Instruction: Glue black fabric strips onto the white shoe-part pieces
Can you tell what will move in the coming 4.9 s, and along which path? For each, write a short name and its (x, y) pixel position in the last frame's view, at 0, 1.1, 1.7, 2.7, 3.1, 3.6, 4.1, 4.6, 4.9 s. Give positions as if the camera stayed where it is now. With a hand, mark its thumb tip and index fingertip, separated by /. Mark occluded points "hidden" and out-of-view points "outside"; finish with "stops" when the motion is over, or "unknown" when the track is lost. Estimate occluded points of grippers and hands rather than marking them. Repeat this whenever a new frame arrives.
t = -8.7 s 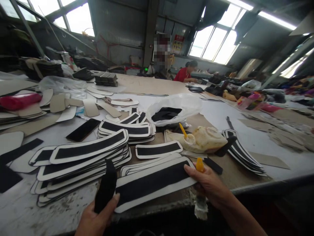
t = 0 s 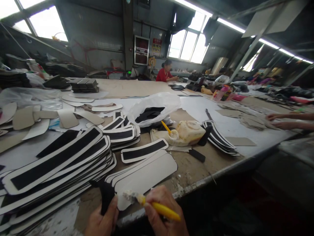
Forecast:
yellow-handled glue brush: (150, 204) (165, 218) (168, 223) outside outside (147, 183) (173, 195) (176, 207) (184, 212)
bunch of black fabric strips: (105, 195) (125, 217) (132, 217) outside outside (130, 218) (138, 190) (159, 187) (160, 201)
left hand: (119, 195)/(111, 219) (140, 212)/outside (146, 213)/(150, 223) (97, 212)/(114, 207) (114, 210)/(129, 210) (123, 194)/(144, 216) (139, 201)/(144, 200) (154, 208)/(151, 180) (172, 231)/(162, 186)
right hand: (150, 207)/(145, 206) (143, 202)/(146, 209) (144, 203)/(149, 207) unknown

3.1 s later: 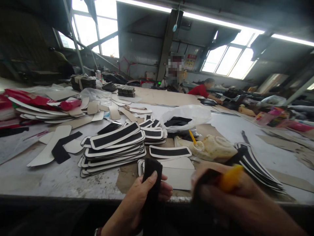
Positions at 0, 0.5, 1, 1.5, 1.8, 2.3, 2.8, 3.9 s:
yellow-handled glue brush: (230, 182) (178, 168) (199, 181) (199, 193) (207, 194) (203, 189) (190, 174) (219, 169)
bunch of black fabric strips: (152, 187) (164, 183) (168, 171) (184, 177) (187, 181) (179, 181) (172, 183) (168, 198)
single black fabric strip: hidden hidden hidden hidden hidden hidden (178, 173) (197, 163)
left hand: (157, 172)/(164, 178) (163, 165)/(174, 186) (167, 180)/(170, 183) (177, 191)/(176, 172) (197, 199)/(188, 176) (186, 195)/(186, 202) (180, 195)/(179, 197) (174, 208)/(171, 215)
right hand: (186, 188)/(191, 192) (168, 168)/(172, 174) (184, 170)/(187, 182) (185, 174)/(188, 186) (192, 179)/(190, 188) (186, 174)/(184, 174) (178, 169)/(179, 176) (210, 150)/(209, 152)

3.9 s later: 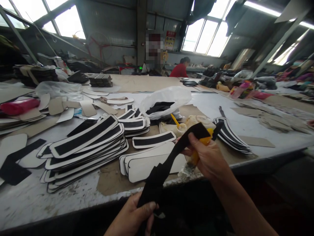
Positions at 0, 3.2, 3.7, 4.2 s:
yellow-handled glue brush: (197, 152) (176, 166) (187, 161) (183, 163)
bunch of black fabric strips: (151, 191) hidden hidden (104, 197)
white shoe-part piece: (155, 167) (149, 186) (150, 184) (149, 181)
single black fabric strip: (177, 149) (149, 188) (150, 187) (149, 182)
right hand: (188, 134)/(188, 136) (171, 167)/(175, 171) (179, 159)/(185, 167) (172, 163)/(180, 169)

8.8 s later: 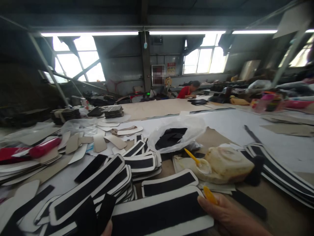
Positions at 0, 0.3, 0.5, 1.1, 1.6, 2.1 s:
yellow-handled glue brush: (212, 199) (168, 174) (191, 145) (245, 160) (174, 157) (180, 141)
bunch of black fabric strips: hidden hidden hidden (94, 183) (159, 156) (153, 148)
white shoe-part piece: (159, 215) (97, 186) (103, 179) hidden hidden hidden
single black fabric strip: (159, 216) (97, 186) (103, 179) hidden hidden hidden
translucent white plastic bag: (177, 133) (177, 133) (177, 133) (177, 133) (177, 133) (182, 128)
right hand: (196, 196)/(200, 212) (148, 167)/(157, 179) (171, 143)/(176, 157) (212, 160)/(221, 176) (165, 169)/(164, 167) (186, 137)/(183, 139)

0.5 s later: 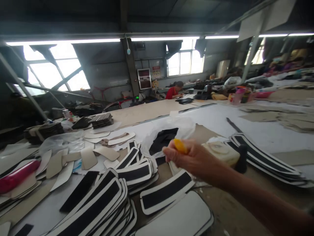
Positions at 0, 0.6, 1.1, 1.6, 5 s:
yellow-handled glue brush: (183, 149) (234, 162) (169, 163) (174, 143) (181, 154)
bunch of black fabric strips: hidden (83, 212) (154, 164) (147, 155) hidden
translucent white plastic bag: (168, 134) (168, 134) (168, 134) (174, 130) (172, 136)
thick bundle of black fabric strips: (163, 140) (163, 140) (163, 140) (163, 140) (167, 132)
right hand: (163, 151)/(170, 164) (205, 166)/(215, 181) (161, 178)/(160, 176) (178, 138)/(176, 141) (181, 151)/(182, 150)

